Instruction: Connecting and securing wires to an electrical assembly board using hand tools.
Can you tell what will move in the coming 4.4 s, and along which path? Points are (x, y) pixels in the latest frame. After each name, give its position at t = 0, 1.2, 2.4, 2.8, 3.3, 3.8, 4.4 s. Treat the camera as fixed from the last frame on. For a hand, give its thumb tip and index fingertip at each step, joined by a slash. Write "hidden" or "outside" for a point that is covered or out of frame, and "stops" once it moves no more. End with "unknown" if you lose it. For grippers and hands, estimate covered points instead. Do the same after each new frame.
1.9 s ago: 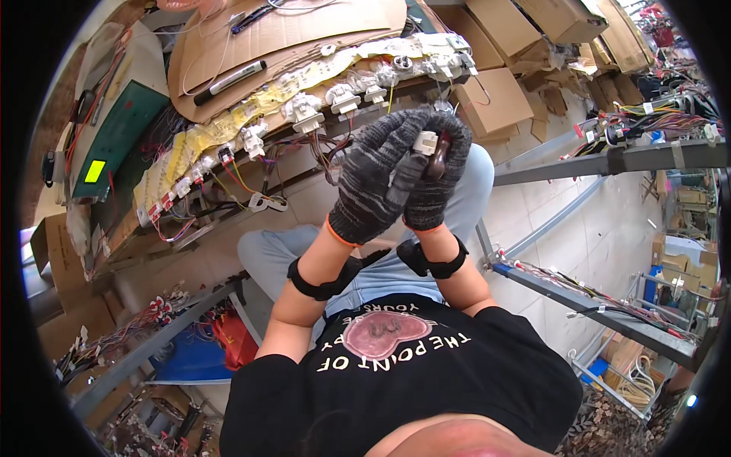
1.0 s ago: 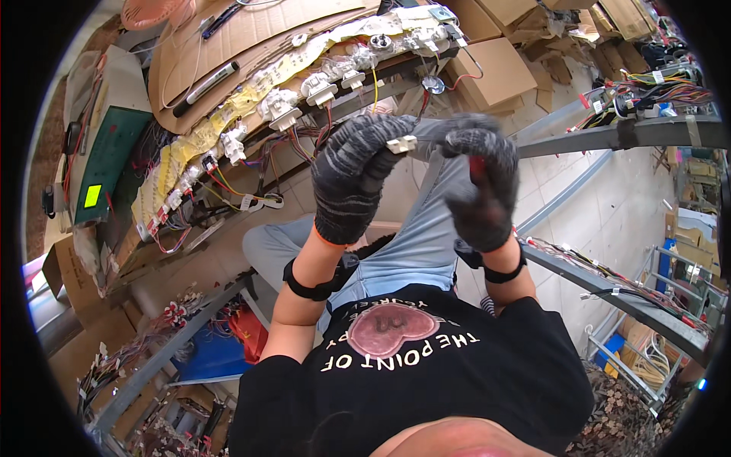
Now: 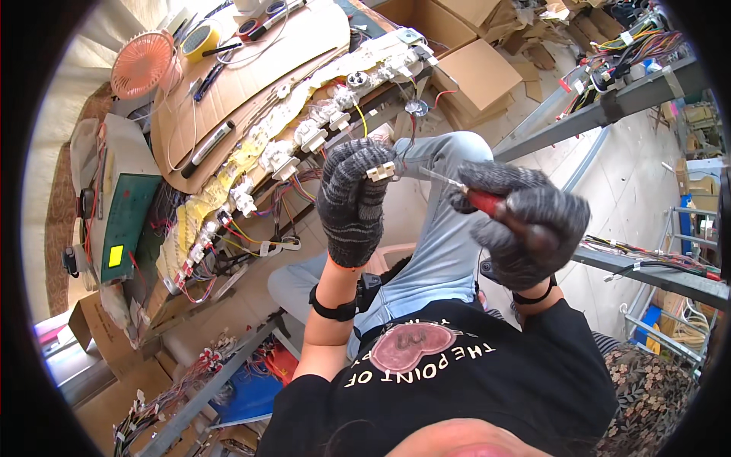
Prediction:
wire harness with white connector: (382, 171) (380, 168) (397, 184) (386, 184) (368, 183) (369, 186) (370, 189)
red and brown handled pick tool: (500, 210) (438, 219) (465, 240) (461, 248) (460, 243) (450, 245) (448, 244)
left hand: (384, 170)/(379, 157) (385, 166)/(380, 153) (397, 181)/(395, 170) (386, 181)/(383, 168) (372, 179)/(366, 169) (371, 182)/(367, 171) (372, 187)/(369, 176)
right hand: (466, 243)/(499, 204) (445, 241)/(428, 216) (444, 242)/(442, 231) (439, 246)/(438, 238) (456, 257)/(434, 250) (436, 250)/(417, 228) (431, 250)/(413, 227)

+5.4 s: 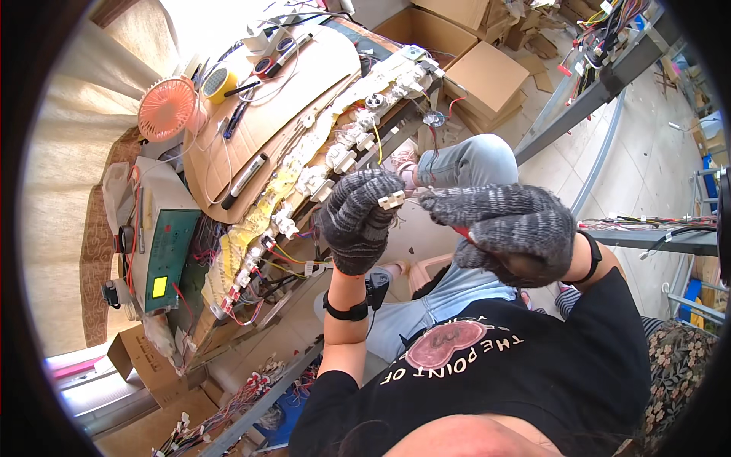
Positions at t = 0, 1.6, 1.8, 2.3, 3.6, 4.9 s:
wire harness with white connector: (392, 200) (394, 201) (396, 201) (405, 208) (343, 185) (395, 181)
red and brown handled pick tool: (480, 242) (469, 247) (470, 248) (475, 228) (392, 178) (477, 212)
left hand: (391, 194)/(389, 185) (390, 197)/(389, 186) (392, 196)/(391, 187) (403, 204)/(399, 192) (340, 189)/(333, 178) (393, 183)/(386, 167)
right hand: (472, 254)/(453, 237) (446, 254)/(440, 237) (447, 254)/(441, 235) (458, 241)/(449, 225) (365, 193)/(364, 180) (448, 226)/(441, 204)

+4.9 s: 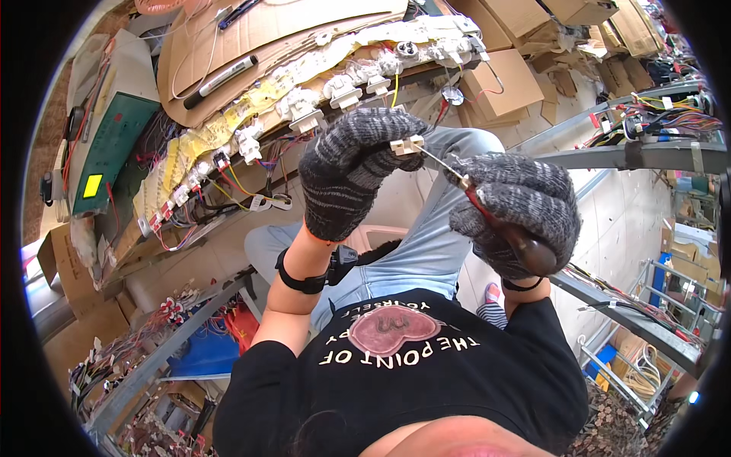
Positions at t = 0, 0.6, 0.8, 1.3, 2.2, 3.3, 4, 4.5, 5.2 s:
wire harness with white connector: (407, 145) (402, 148) (403, 149) (400, 151) (394, 157) (343, 126) (354, 129) (362, 108) (389, 109)
red and brown handled pick tool: (498, 224) (492, 224) (494, 223) (492, 221) (491, 213) (400, 150) (414, 145) (429, 116) (459, 107)
left hand: (403, 147)/(402, 125) (397, 149)/(395, 129) (400, 152)/(398, 131) (395, 150)/(394, 135) (385, 147)/(386, 139) (347, 135)/(335, 119) (356, 131)/(348, 119) (348, 110)/(350, 95) (386, 120)/(377, 102)
right hand: (454, 222)/(465, 199) (458, 222)/(450, 190) (457, 223)/(448, 187) (459, 217)/(446, 182) (441, 197)/(443, 177) (377, 143)/(371, 118) (384, 147)/(382, 125) (386, 118)/(392, 122) (398, 119)/(403, 105)

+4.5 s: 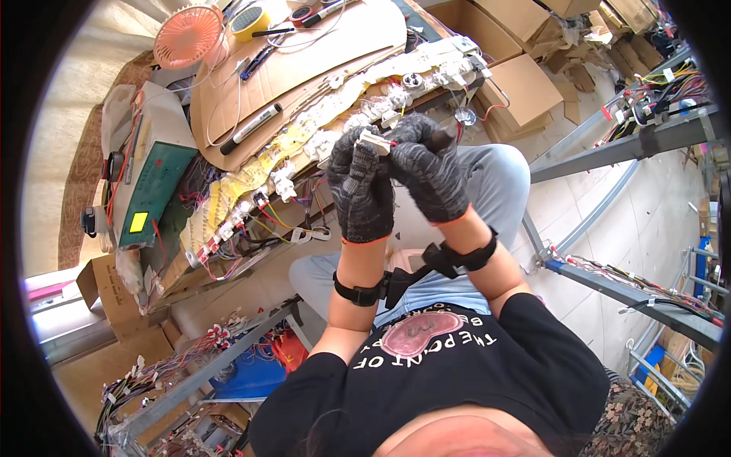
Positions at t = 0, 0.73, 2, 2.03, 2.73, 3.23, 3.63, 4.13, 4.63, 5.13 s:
wire harness with white connector: (375, 143) (400, 140) (414, 167) (415, 167) (414, 168) (417, 170) (418, 171) (407, 170) (407, 175) (412, 178)
red and brown handled pick tool: (436, 141) (457, 130) (465, 243) (464, 242) (465, 237) (470, 231) (476, 240) (491, 255) (483, 264) (489, 248)
left hand: (362, 146)/(362, 133) (398, 150)/(388, 135) (416, 171)/(415, 151) (415, 170)/(414, 151) (410, 168)/(409, 150) (405, 165)/(406, 151) (404, 166)/(406, 151) (406, 173)/(398, 153) (404, 173)/(403, 157) (409, 179)/(403, 159)
right hand: (397, 148)/(404, 151) (411, 147)/(412, 133) (463, 262)/(457, 241) (463, 264)/(457, 241) (468, 248)/(448, 218) (463, 251)/(441, 210) (462, 247)/(449, 215) (470, 235)/(451, 206) (453, 254)/(428, 218) (457, 245)/(433, 207)

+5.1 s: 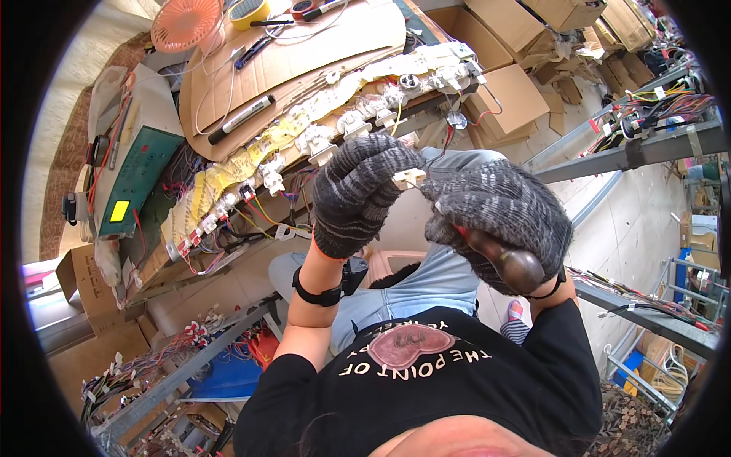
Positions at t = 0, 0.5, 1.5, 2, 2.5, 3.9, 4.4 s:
wire harness with white connector: (409, 178) (410, 180) (408, 148) hidden hidden (354, 139) (348, 182)
red and brown handled pick tool: (491, 248) (485, 240) (593, 298) hidden hidden (327, 56) (327, 56)
left hand: (407, 179)/(402, 158) (399, 182)/(408, 162) (390, 170)/(397, 141) (416, 122)/(396, 122) (396, 104)/(381, 105) (349, 149)/(336, 142) (346, 157)/(355, 145)
right hand: (453, 246)/(434, 207) (446, 238)/(435, 205) (494, 219)/(496, 204) (324, 159)/(326, 156) (283, 187)/(286, 187) (372, 145)/(364, 120) (352, 170)/(347, 150)

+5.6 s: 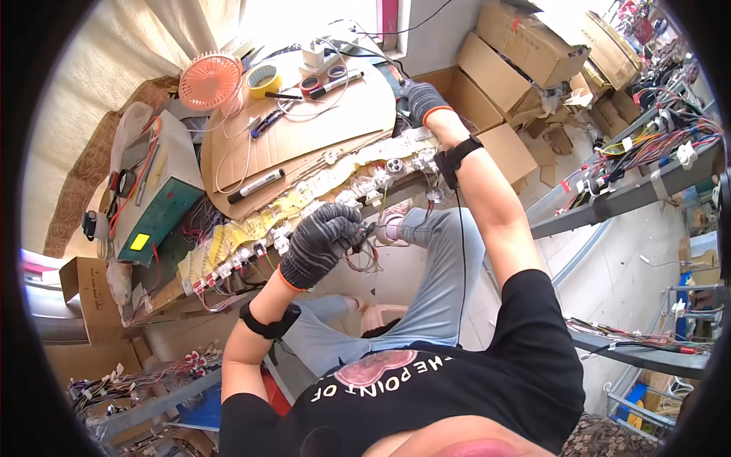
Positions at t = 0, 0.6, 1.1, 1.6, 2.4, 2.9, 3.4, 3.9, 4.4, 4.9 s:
wire harness with white connector: (364, 243) (365, 239) (374, 232) (374, 227) (369, 244) (373, 244) (370, 243) (369, 243) (379, 254) (388, 217)
red and brown handled pick tool: hidden (417, 99) (232, 167) stops
left hand: (352, 237)/(354, 233) (353, 250)/(360, 237) (371, 241)/(372, 234) (360, 230)/(361, 221) (370, 218)/(365, 216) (376, 210)/(376, 208) (372, 203)/(374, 211) (371, 215)/(375, 195) (391, 230)/(394, 218) (388, 217)/(389, 203)
right hand: (392, 96)/(398, 87) (431, 114)/(424, 97) (378, 237)/(376, 228) (392, 218)/(385, 215) (382, 231)/(383, 218) (388, 227)/(392, 216) (380, 235)/(395, 217) (389, 226)/(393, 217) (404, 232)/(407, 224) (413, 203)/(403, 199)

